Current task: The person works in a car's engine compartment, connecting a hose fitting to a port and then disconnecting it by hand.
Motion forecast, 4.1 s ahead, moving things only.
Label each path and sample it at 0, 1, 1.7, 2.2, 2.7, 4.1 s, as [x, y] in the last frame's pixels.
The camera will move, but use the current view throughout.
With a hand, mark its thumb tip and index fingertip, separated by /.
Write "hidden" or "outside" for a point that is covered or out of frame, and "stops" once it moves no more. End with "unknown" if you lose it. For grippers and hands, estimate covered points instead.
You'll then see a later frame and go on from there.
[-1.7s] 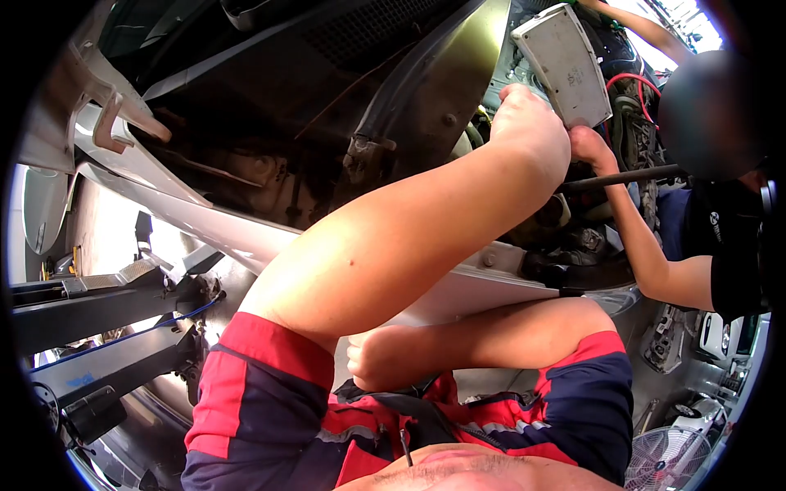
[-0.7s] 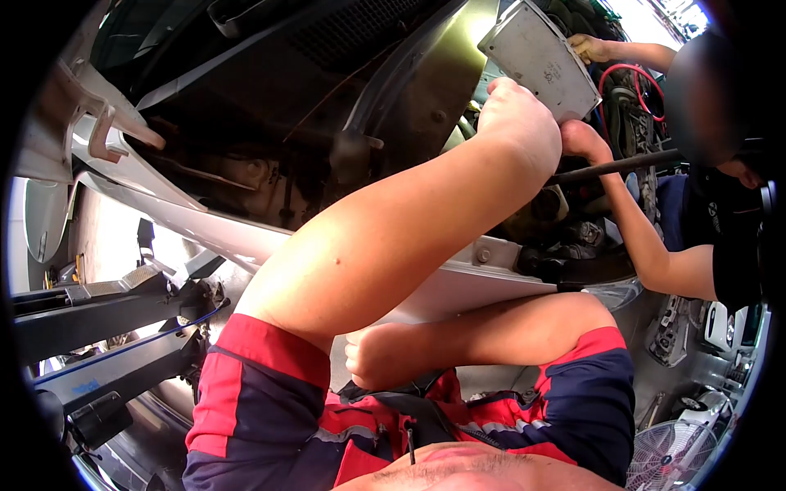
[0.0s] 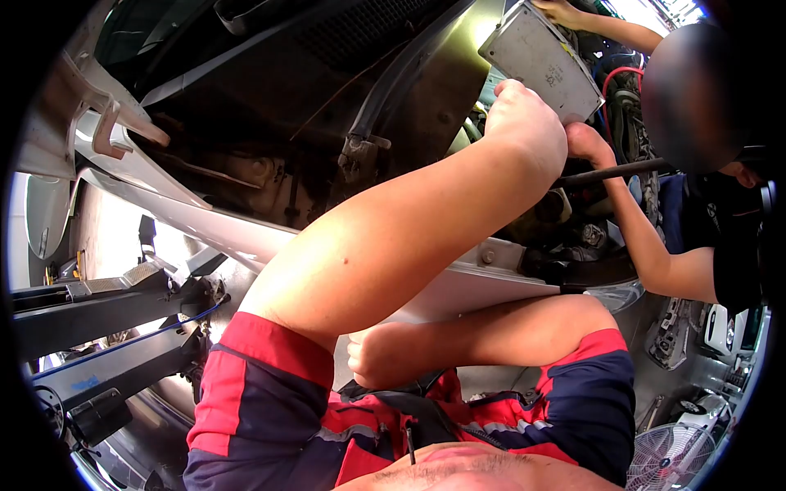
left hand: [538, 163]/[533, 139] [534, 144]/[527, 135] stops

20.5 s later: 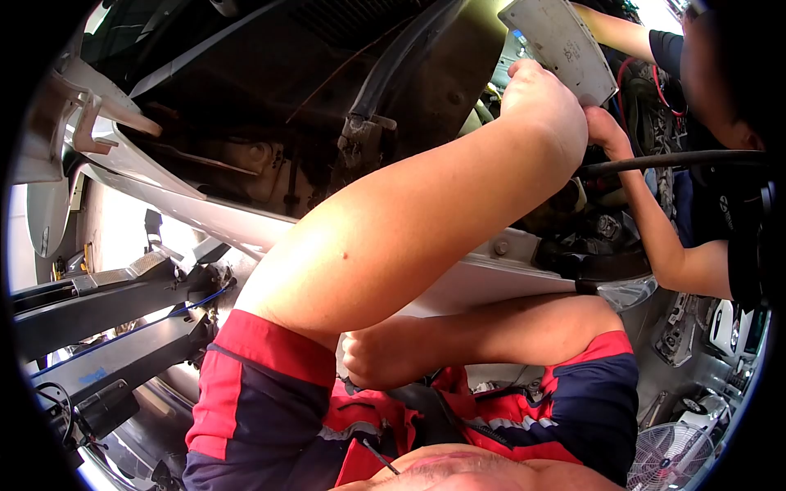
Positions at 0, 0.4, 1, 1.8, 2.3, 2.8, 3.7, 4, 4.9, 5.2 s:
left hand: [544, 138]/[539, 128] [542, 137]/[538, 128] [545, 138]/[540, 130] [546, 136]/[540, 128] [547, 130]/[538, 125] [556, 132]/[547, 112] [561, 134]/[554, 110] stops

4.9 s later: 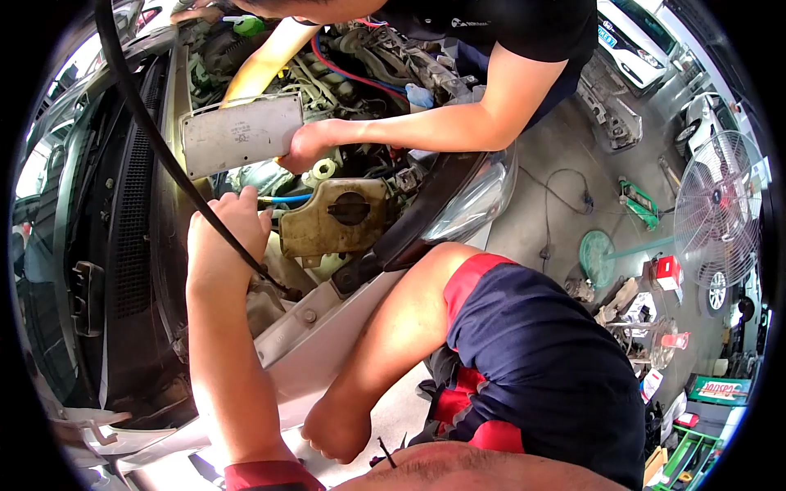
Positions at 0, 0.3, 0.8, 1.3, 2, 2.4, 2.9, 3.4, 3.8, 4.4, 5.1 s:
left hand: [263, 213]/[246, 207] [265, 212]/[246, 207] [265, 212]/[246, 208] [263, 212]/[246, 206] [269, 213]/[246, 199] [237, 214]/[228, 213] [241, 211]/[223, 195] [228, 221]/[214, 201] [238, 217]/[224, 196] [247, 209]/[229, 201] [248, 209]/[230, 200]

